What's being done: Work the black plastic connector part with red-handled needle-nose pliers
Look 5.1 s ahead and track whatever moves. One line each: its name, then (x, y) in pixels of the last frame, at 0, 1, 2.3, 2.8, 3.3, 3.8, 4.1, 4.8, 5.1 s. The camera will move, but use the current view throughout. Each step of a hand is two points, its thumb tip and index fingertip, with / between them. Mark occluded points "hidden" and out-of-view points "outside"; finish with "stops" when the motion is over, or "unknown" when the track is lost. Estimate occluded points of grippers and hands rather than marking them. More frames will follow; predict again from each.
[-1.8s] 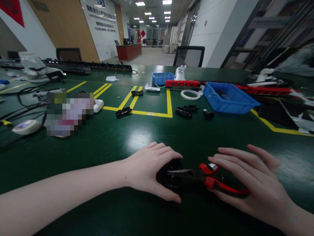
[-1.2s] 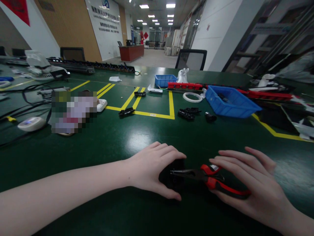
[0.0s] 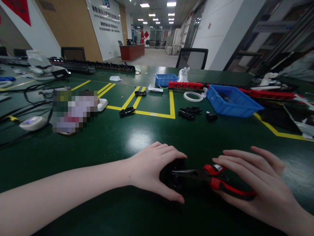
right hand: (221, 178)/(215, 161) (215, 180)/(211, 161) (215, 180)/(213, 161) (219, 178)/(215, 161) (216, 180)/(213, 163) (216, 182)/(213, 162) (216, 181)/(211, 163) (218, 188)/(212, 164) (216, 185)/(205, 162)

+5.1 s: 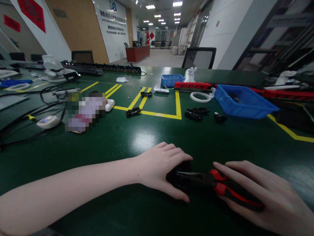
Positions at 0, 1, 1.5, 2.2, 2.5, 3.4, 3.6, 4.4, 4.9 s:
red-handled needle-nose pliers: (218, 183) (229, 169) (233, 177) (225, 176) (222, 165) (206, 163) (206, 162) (206, 164) (209, 164)
black plastic connector part: (180, 176) (181, 172) (181, 175) (177, 171) (176, 158) (170, 157) stops
left hand: (188, 201)/(195, 161) (188, 201)/(195, 149) (182, 203)/(199, 160) (185, 187)/(188, 166) (184, 169)/(184, 156) (178, 165)/(179, 153) (177, 166)/(180, 151) (179, 167)/(183, 149) (176, 166)/(185, 146)
right hand: (226, 190)/(214, 165) (233, 172)/(229, 151) (239, 175)/(232, 156) (229, 181)/(225, 158) (229, 171)/(224, 150) (210, 169)/(208, 148) (210, 169)/(209, 148) (208, 172)/(208, 152) (213, 172)/(209, 150)

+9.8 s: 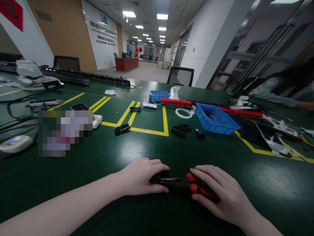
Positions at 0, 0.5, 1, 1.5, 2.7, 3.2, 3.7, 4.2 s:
red-handled needle-nose pliers: (190, 184) (190, 183) (187, 179) (184, 173) (193, 177) (194, 179) stops
left hand: (168, 193)/(171, 171) (167, 193)/(170, 171) (166, 192)/(172, 170) (166, 191)/(170, 169) (167, 172)/(172, 170) (164, 170)/(164, 175) (165, 173)/(162, 177) (162, 191)/(168, 160)
right hand: (195, 191)/(191, 170) (194, 188)/(191, 168) (191, 182)/(188, 166) (189, 176)/(184, 161) (196, 182)/(191, 165) (196, 184)/(192, 167) (194, 187)/(191, 168) (195, 187)/(192, 170)

